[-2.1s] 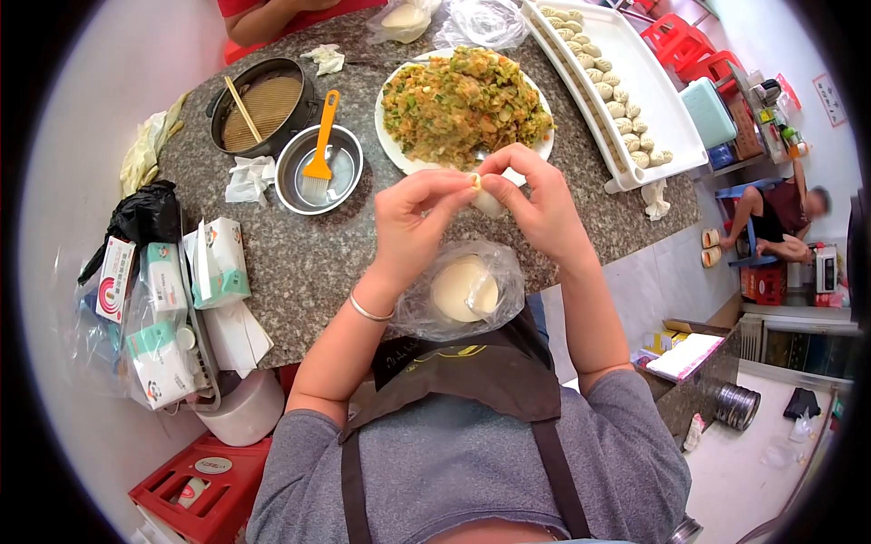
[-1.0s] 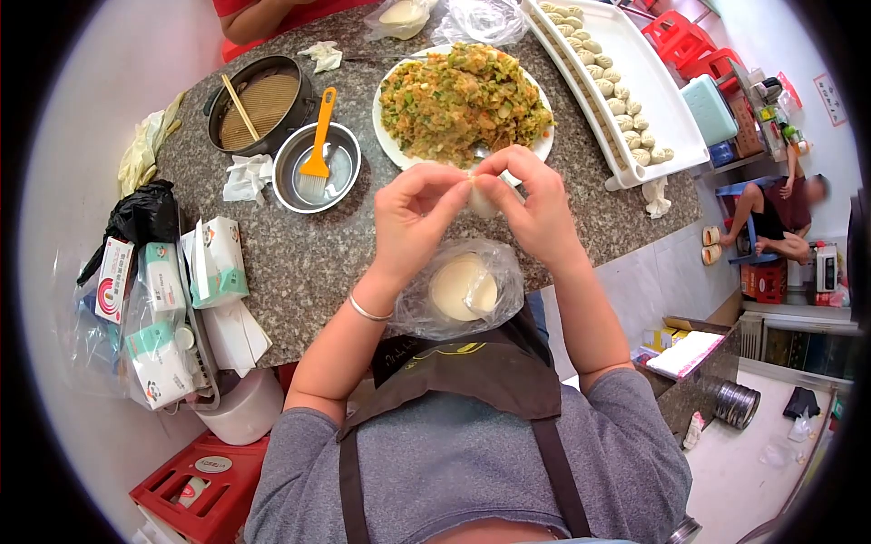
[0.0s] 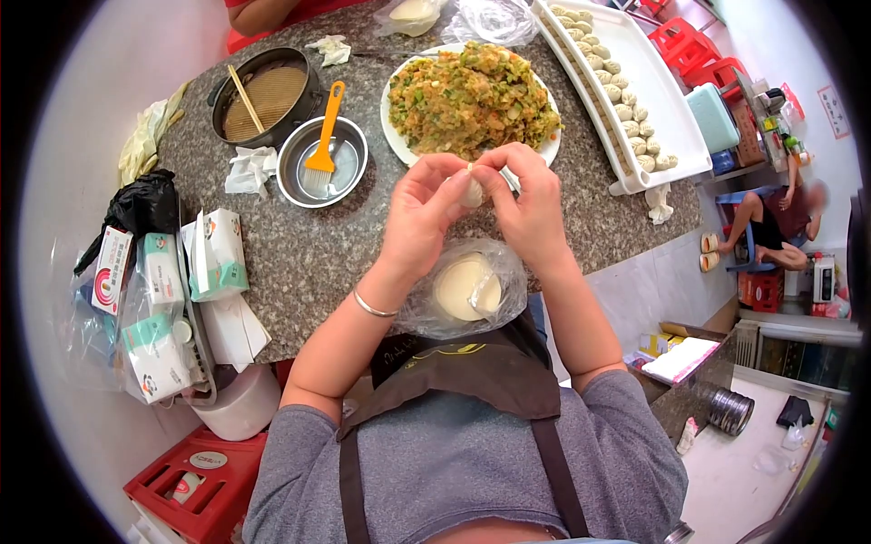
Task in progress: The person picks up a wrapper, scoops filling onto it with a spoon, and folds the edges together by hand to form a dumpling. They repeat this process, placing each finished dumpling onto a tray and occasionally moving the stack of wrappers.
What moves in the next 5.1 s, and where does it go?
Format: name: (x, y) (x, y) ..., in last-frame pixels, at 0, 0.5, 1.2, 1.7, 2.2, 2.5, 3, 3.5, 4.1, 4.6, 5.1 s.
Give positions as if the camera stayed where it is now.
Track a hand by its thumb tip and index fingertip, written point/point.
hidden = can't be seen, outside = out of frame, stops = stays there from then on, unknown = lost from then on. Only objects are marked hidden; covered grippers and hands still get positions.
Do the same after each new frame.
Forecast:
pleated dumpling: (472, 190) (481, 185) (549, 159) (671, 146) (665, 143) stops
dumpling wrapper / dumpling: (468, 287) (468, 287) (468, 287) (468, 287) (468, 287) (468, 287) (473, 291) (467, 294) (425, 269) (408, 245) (432, 217)
left hand: (461, 175)/(463, 163) (453, 170)/(486, 170) (472, 178)/(480, 160) (467, 178)/(476, 166) (421, 231)/(426, 207) (442, 286)/(448, 266) (458, 295)/(452, 271) (467, 293)/(469, 278) (431, 277)/(429, 267) (401, 251)/(413, 229) (411, 220)/(431, 204)
right hand: (479, 171)/(484, 167) (502, 166)/(494, 159) (544, 182)/(548, 147) (664, 145)/(661, 131) (669, 149)/(656, 133) (673, 143)/(665, 124) (491, 284)/(480, 266) (494, 285)/(503, 270) (502, 299)/(496, 275) (545, 216)/(538, 192) (534, 209)/(526, 194)

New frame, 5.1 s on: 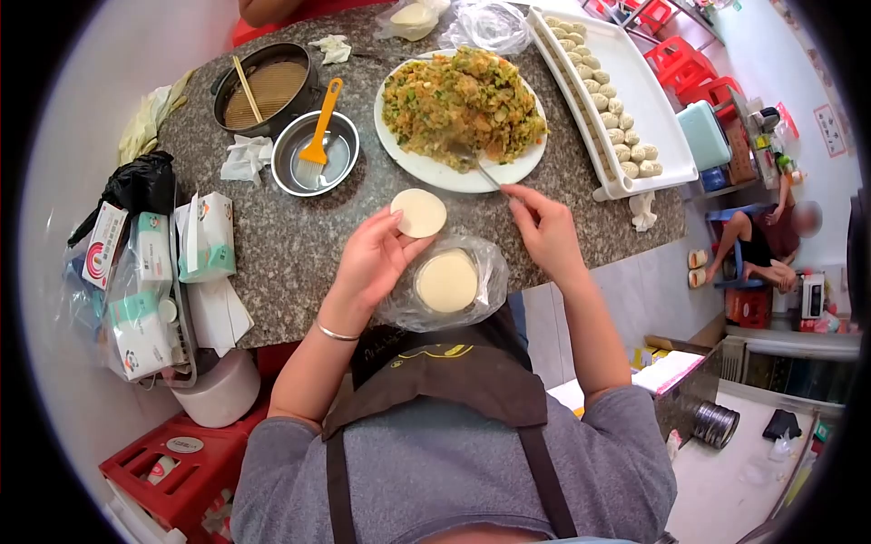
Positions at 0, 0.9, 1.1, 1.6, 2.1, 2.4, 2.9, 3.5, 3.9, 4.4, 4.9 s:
dumpling wrapper / dumpling: (418, 212) (426, 196) (432, 198) (424, 194) (418, 200) (413, 187) (453, 149) (463, 162) (460, 163) (463, 172) (468, 175)
metal spoon: (487, 175) (469, 195) (485, 192) (469, 202) (457, 213) (459, 197) (503, 180) (505, 187) stops
left hand: (396, 211)/(417, 198) (398, 185)/(427, 177) (404, 189)/(431, 181) (396, 186)/(423, 176) (391, 190)/(416, 178) (374, 171)/(411, 164) (453, 157)/(455, 127) (454, 176)/(457, 154) (449, 170)/(455, 154) (453, 177)/(456, 162) (456, 179)/(460, 167)
right hand: (516, 207)/(509, 193) (504, 224)/(492, 209) (509, 242)/(501, 227) (501, 230)/(492, 214) (494, 247)/(482, 230) (498, 240)/(486, 219) (516, 195)/(513, 179) (483, 162)/(478, 155) (477, 168)/(479, 158) stops

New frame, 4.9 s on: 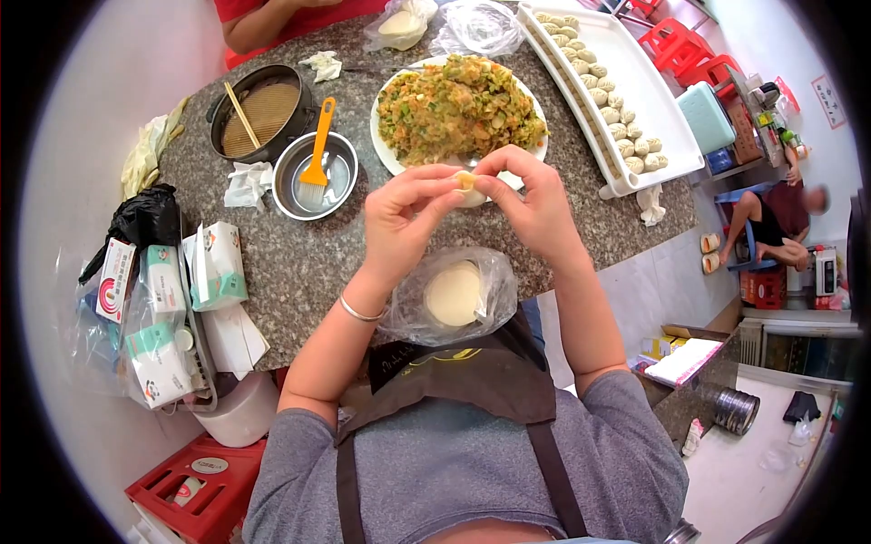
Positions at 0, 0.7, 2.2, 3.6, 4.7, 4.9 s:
left hand: (455, 196)/(459, 183) (456, 196)/(458, 180) (433, 177)/(436, 166) (453, 188)/(447, 177) stops

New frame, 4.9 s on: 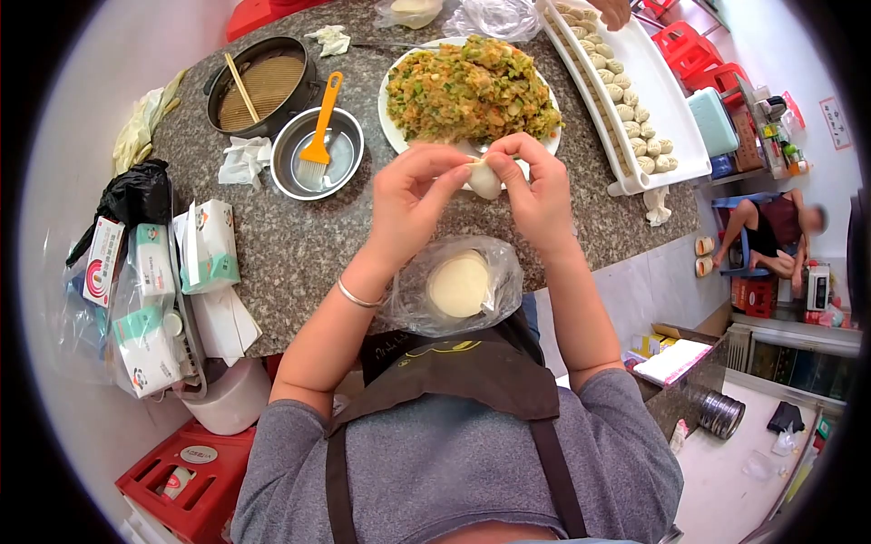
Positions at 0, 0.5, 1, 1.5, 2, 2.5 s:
left hand: (464, 176)/(464, 163) (462, 174)/(463, 166) (466, 180)/(467, 170) (454, 166)/(458, 160) (456, 167)/(463, 155) (446, 161)/(475, 160)

